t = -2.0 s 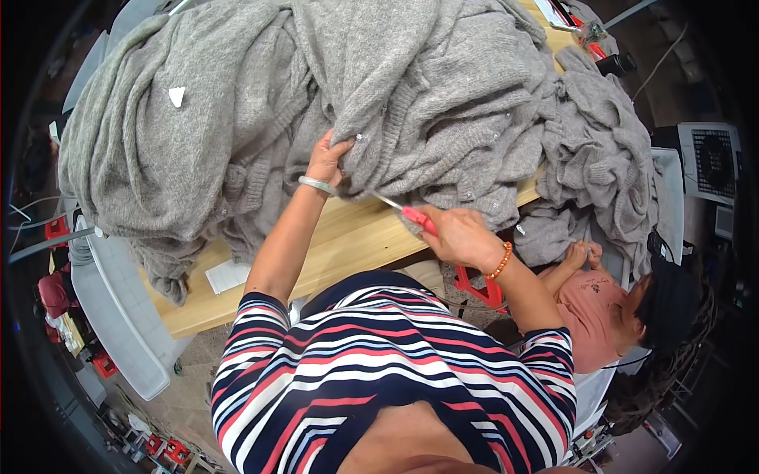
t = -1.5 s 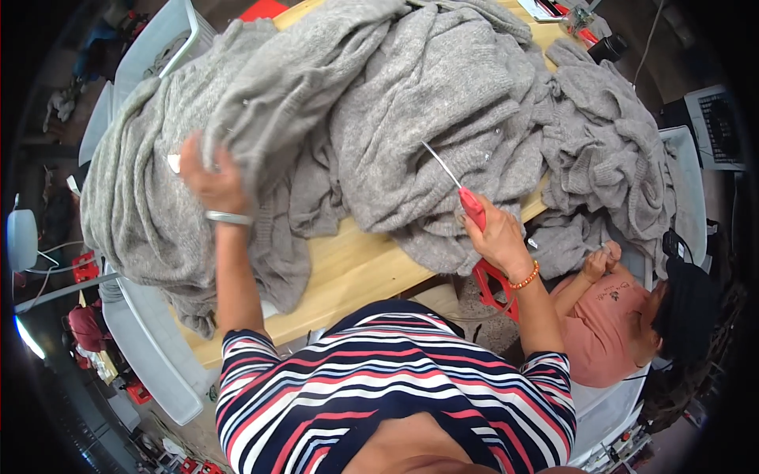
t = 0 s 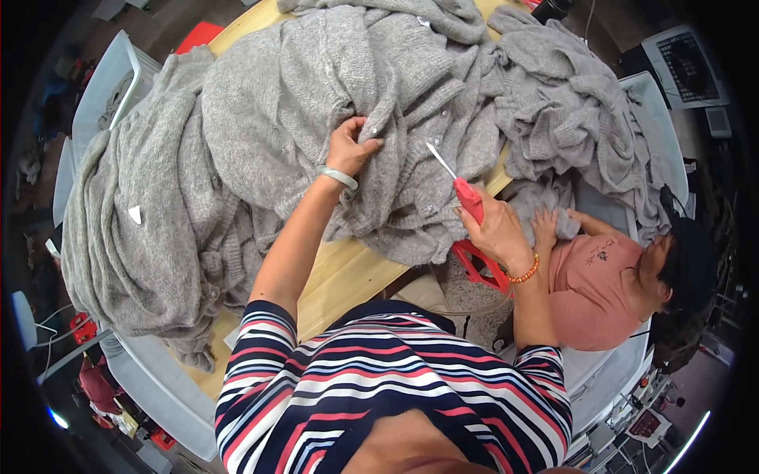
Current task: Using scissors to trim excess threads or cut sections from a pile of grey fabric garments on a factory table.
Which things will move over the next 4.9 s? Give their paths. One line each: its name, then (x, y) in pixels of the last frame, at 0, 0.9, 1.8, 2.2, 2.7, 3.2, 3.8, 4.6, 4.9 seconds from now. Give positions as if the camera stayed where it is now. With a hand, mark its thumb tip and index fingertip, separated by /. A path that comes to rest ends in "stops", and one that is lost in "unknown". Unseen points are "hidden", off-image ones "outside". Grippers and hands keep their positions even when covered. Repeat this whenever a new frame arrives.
red-handled air blow gun: (467, 197) (428, 204) (431, 203) (420, 215) (434, 234) (418, 264) (431, 206) (437, 179) (415, 175)
left hand: (383, 140)/(376, 123) (376, 151)/(375, 150) (362, 142)/(364, 136) (356, 144)/(359, 140) (357, 190)/(347, 194) (346, 192)/(348, 190) (357, 139)/(354, 137) (333, 98)/(315, 72) (328, 93)/(329, 86)
right hand: (463, 208)/(467, 185) (433, 218)/(437, 196) (434, 219)/(441, 197) (426, 230)/(432, 210) (435, 244)/(438, 222) (428, 276)/(428, 254) (433, 224)/(436, 201) (434, 195)/(438, 173) (419, 193)/(423, 174)

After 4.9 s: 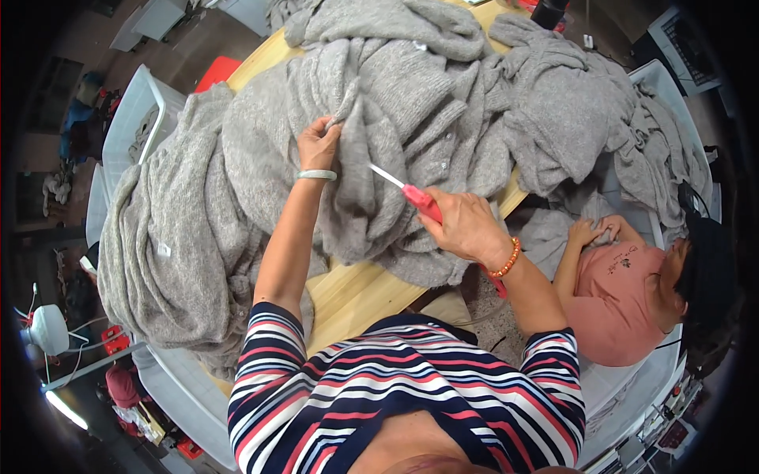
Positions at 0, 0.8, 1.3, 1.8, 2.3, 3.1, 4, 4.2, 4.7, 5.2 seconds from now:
red-handled air blow gun: (421, 200) (425, 213) (532, 172) (596, 147) (518, 180) (504, 193) (491, 223) (492, 183) (496, 220) (499, 223)
grey knit cardigan: (314, 142) (312, 162) (358, 228) (585, 95) (569, 111) stops
grey knit cardigan: hidden (323, 143) (323, 143) (323, 143) (359, 152) (373, 122) (390, 103) (394, 105) (377, 115) (331, 142)
left hand: (339, 123)/(339, 116) (284, 179)/(277, 163) (401, 341)/(434, 316) (446, 232)/(446, 195) (417, 151)/(394, 107) (427, 173)/(444, 149) (437, 176)/(446, 150) (434, 184)/(442, 162) (434, 197)/(441, 166) (372, 162)/(373, 150)
right hand: (425, 217)/(429, 198) (431, 227)/(438, 211) (465, 210)/(456, 177) (585, 141)/(585, 151) (506, 190)/(510, 183) (495, 204)/(501, 181) (494, 233)/(494, 213) (492, 202)/(495, 180) (493, 236)/(495, 213) (494, 239)/(494, 214)

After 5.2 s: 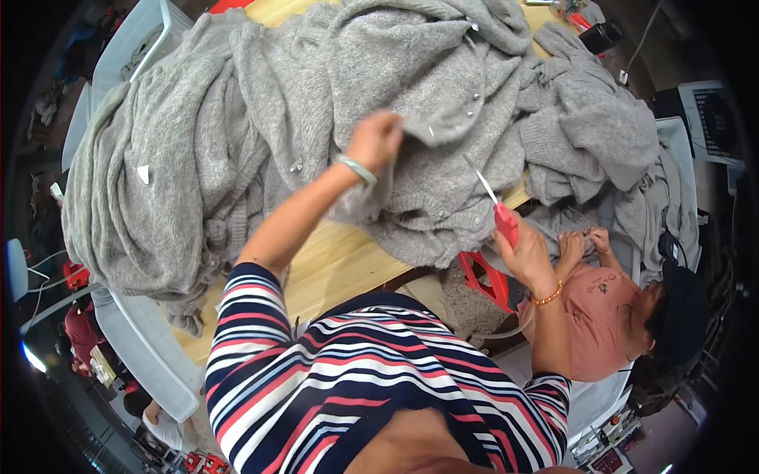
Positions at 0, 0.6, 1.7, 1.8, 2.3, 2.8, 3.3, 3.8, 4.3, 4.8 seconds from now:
red-handled air blow gun: (505, 222) (478, 194) (472, 209) (444, 230) (421, 227) (435, 205) (429, 199) (422, 198) (426, 204) (427, 213)
grey knit cardigan: (374, 95) (229, 108) (230, 109) (267, 109) (297, 101) (308, 87) (313, 82) (319, 79) (316, 86) (314, 97)
left hand: (389, 127)/(393, 115) (144, 180)/(132, 172) (314, 134)/(318, 111) (332, 150)/(336, 133) (343, 187)/(341, 170) (350, 135)/(352, 134) (353, 138)/(347, 129) (350, 135)/(354, 136) (347, 143)/(349, 145) (358, 155)/(354, 158)
right hand: (497, 236)/(501, 211) (473, 206)/(476, 182) (468, 223)/(466, 189) (448, 243)/(444, 211) (424, 244)/(420, 216) (435, 221)/(436, 194) (429, 217)/(428, 194) (428, 215)/(426, 190) (431, 219)/(429, 195) (434, 228)/(437, 208)

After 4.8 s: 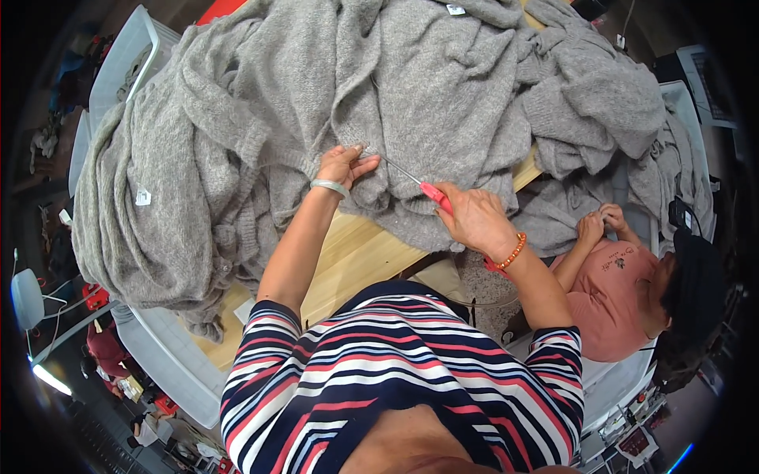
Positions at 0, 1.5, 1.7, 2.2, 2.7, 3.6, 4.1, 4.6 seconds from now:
red-handled air blow gun: (435, 196) (439, 215) (452, 198) (433, 160) (449, 167) (418, 177) hidden hidden
grey knit cardigan: (302, 89) (311, 89) (310, 78) (325, 53) (323, 59) (324, 56) (286, 244) (595, 68)
left hand: (360, 144)/(357, 148) (360, 159)/(363, 168) (365, 141)/(348, 124) (345, 89)/(351, 92) (330, 113)/(334, 118) (260, 109)/(263, 113) (219, 375)/(221, 375) (542, 172)/(548, 160)
right hand: (444, 210)/(445, 190) (449, 230)/(450, 211) (455, 214)/(454, 191) (443, 172)/(442, 147) (445, 181)/(444, 155) (421, 192)/(424, 172) (359, 242)/(354, 230) (625, 112)/(640, 81)

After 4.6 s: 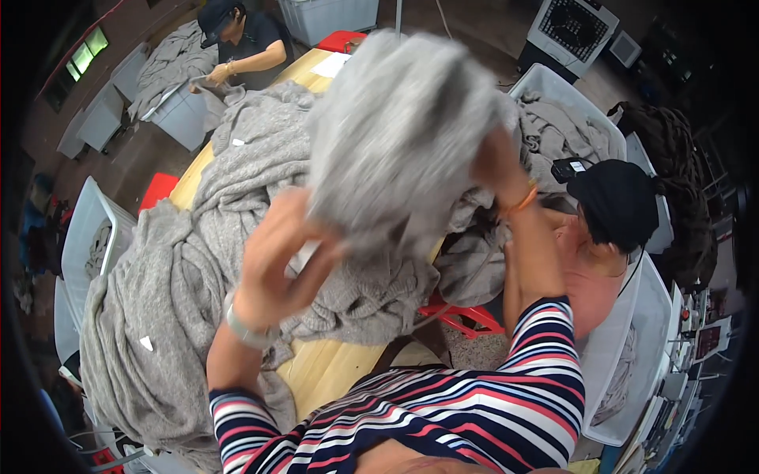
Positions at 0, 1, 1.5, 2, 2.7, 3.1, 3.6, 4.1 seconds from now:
red-handled air blow gun: hidden (491, 174) (403, 224) (370, 290) (370, 272) (359, 267) (355, 272) (359, 262)
grey knit cardigan: (403, 142) (435, 107) stops
grey knit cardigan: (333, 218) (314, 204) (278, 240) (280, 246) (272, 244) (254, 247) (245, 251) (176, 274)
left hand: (342, 245)/(332, 238) (284, 221)/(289, 204) (311, 313)/(300, 292) (300, 276)/(299, 271) (274, 227)/(260, 222) (195, 277)/(202, 270) (282, 290)/(267, 261) (137, 320)/(126, 317)
right hand: (446, 151)/(444, 119) (479, 178)/(489, 165) (404, 232)/(399, 208) (378, 304)/(367, 286) (376, 282)/(365, 260) (363, 277)/(352, 257) (361, 281)/(349, 261) (361, 274)/(347, 253)

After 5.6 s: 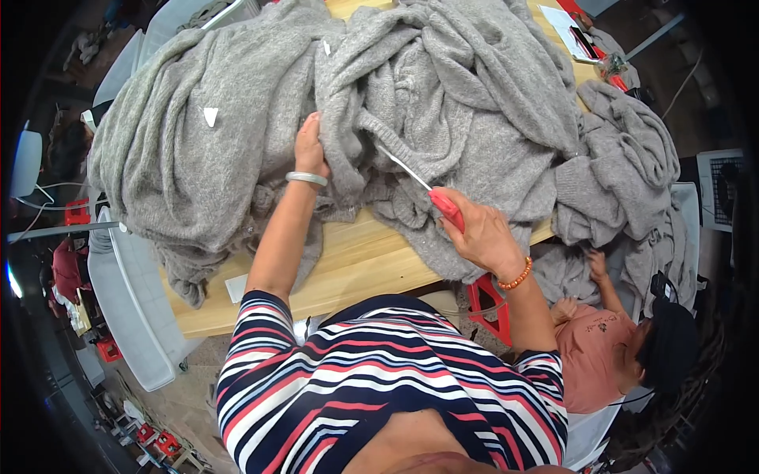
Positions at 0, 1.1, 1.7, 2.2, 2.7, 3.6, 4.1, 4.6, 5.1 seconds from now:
red-handled air blow gun: (446, 206) (417, 211) (413, 242) (420, 245) (414, 251) (435, 241) (437, 234) (425, 250) (439, 224)
grey knit cardigan: (385, 101) (383, 107) (385, 120) (385, 117) (380, 118) (388, 118) (388, 118) (393, 119) (396, 110)
left hand: (322, 117)/(332, 107) (344, 157)/(344, 149) (351, 196)/(354, 191) (359, 204)/(355, 195) (346, 182)/(355, 175) (360, 184)/(354, 169) (372, 188)/(368, 178) (369, 193)/(368, 183) (356, 190)/(365, 183)
right hand: (446, 219)/(444, 189) (422, 222)/(422, 198) (420, 258)/(420, 239) (424, 262)/(423, 244) (424, 262)/(421, 241) (438, 252)/(437, 233) (442, 248)/(442, 227) (435, 259)/(436, 241) (441, 236)/(443, 217)

